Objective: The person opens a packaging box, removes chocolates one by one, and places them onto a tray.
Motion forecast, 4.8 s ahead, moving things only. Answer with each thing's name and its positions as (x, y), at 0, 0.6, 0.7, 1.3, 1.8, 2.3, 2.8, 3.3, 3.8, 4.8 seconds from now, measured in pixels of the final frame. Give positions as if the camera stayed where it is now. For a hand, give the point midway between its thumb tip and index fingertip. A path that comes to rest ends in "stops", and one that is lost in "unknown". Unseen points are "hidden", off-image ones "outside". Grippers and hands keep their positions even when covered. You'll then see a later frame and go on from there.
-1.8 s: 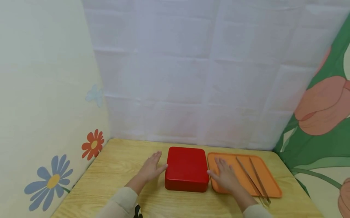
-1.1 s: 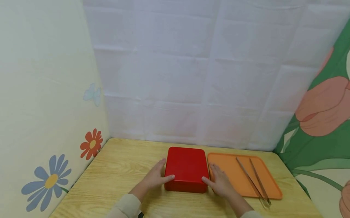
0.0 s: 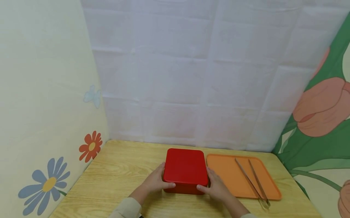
red square box lid: (185, 166) (181, 161) (180, 160) (164, 159) (152, 160) (142, 161) (137, 162) (135, 162) (131, 163) (132, 171)
left hand: (166, 172) (161, 167) (159, 167) (143, 166) (129, 167) (119, 169) (114, 171) (111, 171) (106, 173) (107, 179)
right hand: (195, 176) (191, 169) (189, 169) (174, 166) (161, 168) (151, 168) (146, 169) (144, 169) (139, 171) (138, 180)

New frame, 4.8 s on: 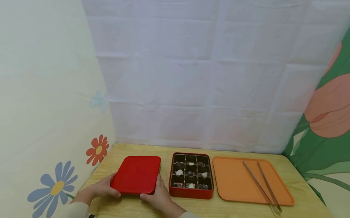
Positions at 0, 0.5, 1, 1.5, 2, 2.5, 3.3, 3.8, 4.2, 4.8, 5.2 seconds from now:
left hand: (113, 182) (114, 184) (114, 184) (114, 186) (114, 186) (114, 186) (117, 183) (130, 179) (147, 178) (167, 175) (170, 175)

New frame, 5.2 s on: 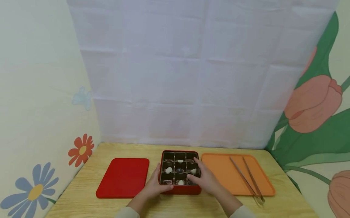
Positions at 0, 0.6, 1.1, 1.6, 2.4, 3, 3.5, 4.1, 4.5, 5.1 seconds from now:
metal tongs: (247, 177) (247, 177) (247, 175) (247, 175) (235, 166) (218, 158) (206, 158) (195, 154) (189, 154) (185, 151)
right hand: (184, 166) (223, 165) (240, 176) (242, 179) (231, 167) (213, 160) (201, 159) (191, 155) (186, 153) (183, 151)

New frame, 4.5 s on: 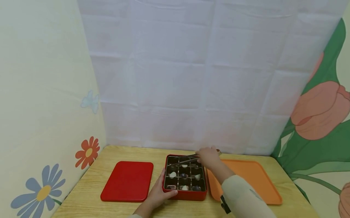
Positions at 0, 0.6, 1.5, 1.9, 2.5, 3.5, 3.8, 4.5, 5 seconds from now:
metal tongs: (193, 158) (189, 155) (183, 158) (188, 158) (190, 158) (211, 153) (223, 156) (235, 169) (234, 172)
dark brown chocolate: (173, 166) (173, 166) (173, 165) (173, 164) (173, 163) (188, 154) (198, 154) (211, 162) (211, 163)
right hand: (191, 157) (188, 155) (184, 159) (188, 159) (189, 159) (209, 158) (219, 161) (232, 172) (231, 175)

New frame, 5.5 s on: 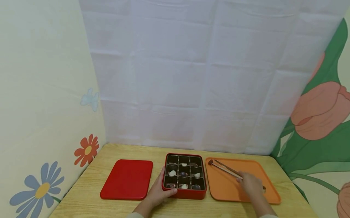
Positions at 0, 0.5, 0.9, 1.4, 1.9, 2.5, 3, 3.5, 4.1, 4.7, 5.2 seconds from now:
metal tongs: (234, 173) (236, 173) (235, 170) (226, 165) (216, 160) (208, 157) (203, 155) (198, 153) (194, 153) stops
right hand: (232, 177) (233, 177) (232, 173) (220, 167) (211, 163) (203, 157) (199, 157) (197, 155) (195, 151) (194, 154) (195, 155)

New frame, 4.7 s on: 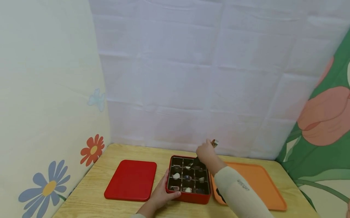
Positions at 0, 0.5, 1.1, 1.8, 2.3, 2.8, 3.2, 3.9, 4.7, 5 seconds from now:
metal tongs: (198, 159) (199, 158) (206, 155) (227, 157) (240, 164) (248, 171) (247, 173) (246, 174) (248, 173) (249, 172)
white chocolate: (188, 167) (188, 167) (189, 162) (204, 157) (216, 160) (224, 164) stops
right hand: (198, 157) (199, 157) (203, 159) (221, 159) (234, 166) (242, 172) (240, 174) (240, 175) (243, 175) (243, 172)

